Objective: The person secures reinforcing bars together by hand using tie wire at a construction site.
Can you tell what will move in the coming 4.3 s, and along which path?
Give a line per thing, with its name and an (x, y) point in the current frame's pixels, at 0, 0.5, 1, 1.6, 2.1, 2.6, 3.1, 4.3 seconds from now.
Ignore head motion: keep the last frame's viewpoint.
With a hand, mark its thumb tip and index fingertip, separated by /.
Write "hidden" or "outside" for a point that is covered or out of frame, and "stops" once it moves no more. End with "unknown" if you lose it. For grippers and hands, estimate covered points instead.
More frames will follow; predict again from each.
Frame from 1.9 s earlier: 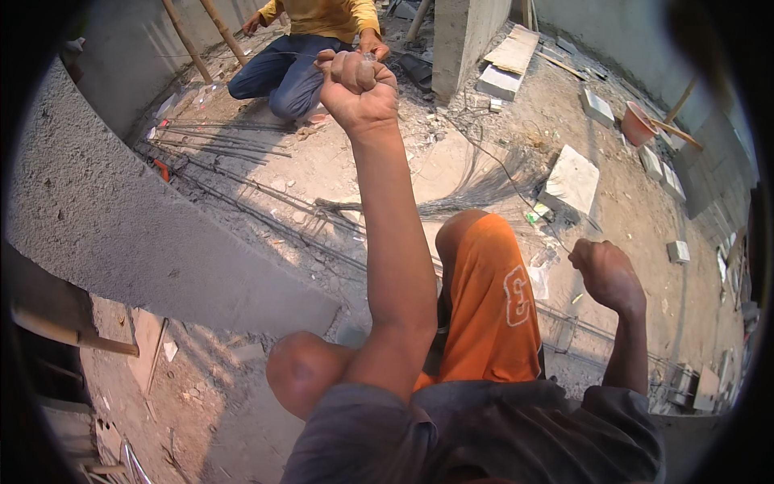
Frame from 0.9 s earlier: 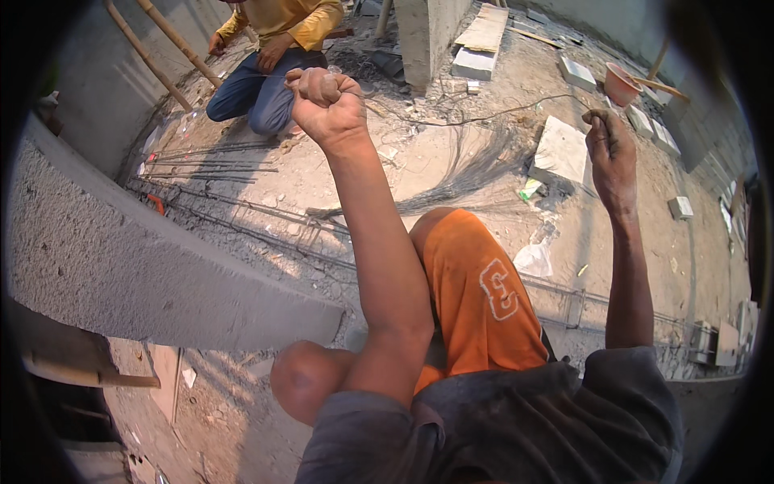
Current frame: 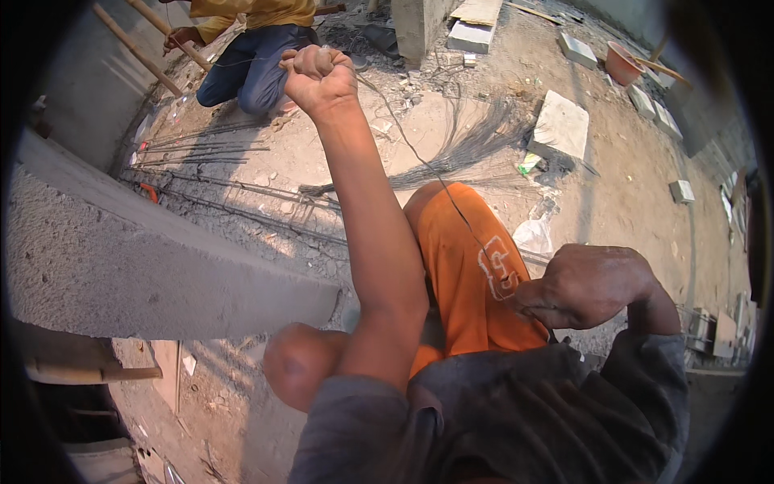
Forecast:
long twisted tie wire: (417, 155) (474, 80) (418, 147) (375, 202) (282, 204) (305, 227) (318, 250) hidden
left hand: (283, 49)/(287, 51) (286, 54)/(289, 53) (292, 97)/(296, 93) (269, 159)/(277, 151) (245, 193)/(244, 193) (303, 242)/(302, 246) (308, 251)/(309, 256) (311, 199)/(302, 202)
right hand: (542, 303)/(546, 290) (593, 133)/(592, 141) (554, 238)/(532, 235) (492, 247)/(479, 243) (327, 209)/(323, 207) (317, 218)/(313, 217) (325, 243)/(325, 240) (422, 178)/(422, 174)

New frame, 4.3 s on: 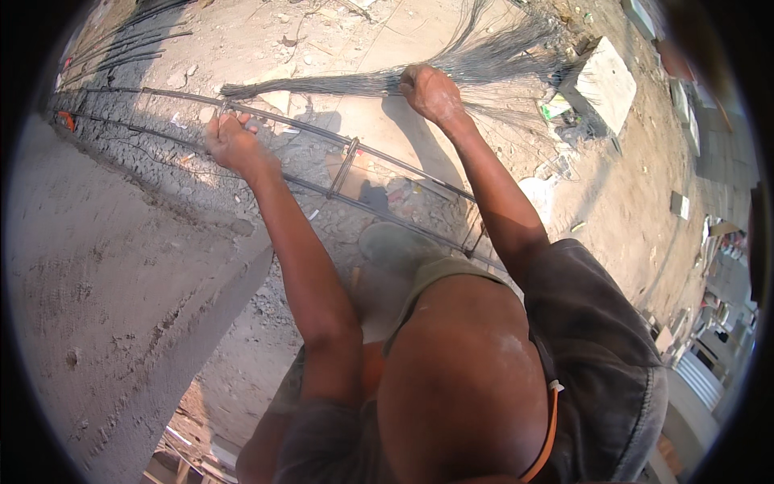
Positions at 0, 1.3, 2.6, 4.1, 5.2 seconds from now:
thin tie wire strands: hidden hidden (425, 107) (448, 117) (431, 124)
left hand: (230, 118)/(218, 120) (348, 95)/(340, 88) (423, 114)/(425, 82) (510, 142)/(522, 120) (515, 145)/(515, 142)
right hand: (404, 87)/(405, 80) (402, 78)/(406, 74) (468, 105)/(471, 105) (491, 52)/(482, 58) (467, 31)/(473, 32)

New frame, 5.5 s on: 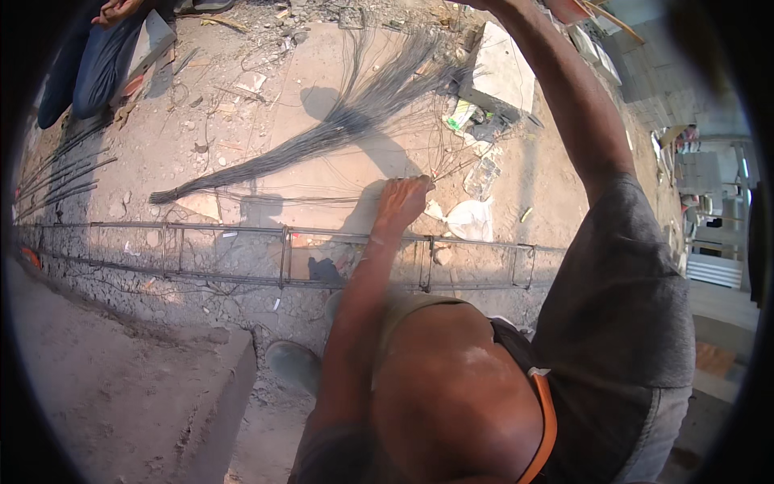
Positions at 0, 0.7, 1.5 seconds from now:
thin tie wire strands: (345, 200) (290, 96) (678, 298)
left hand: (426, 192)/(423, 187) (154, 66)/(180, 35) unknown
right hand: outside (428, 124)/(398, 107) (576, 302)/(561, 305)

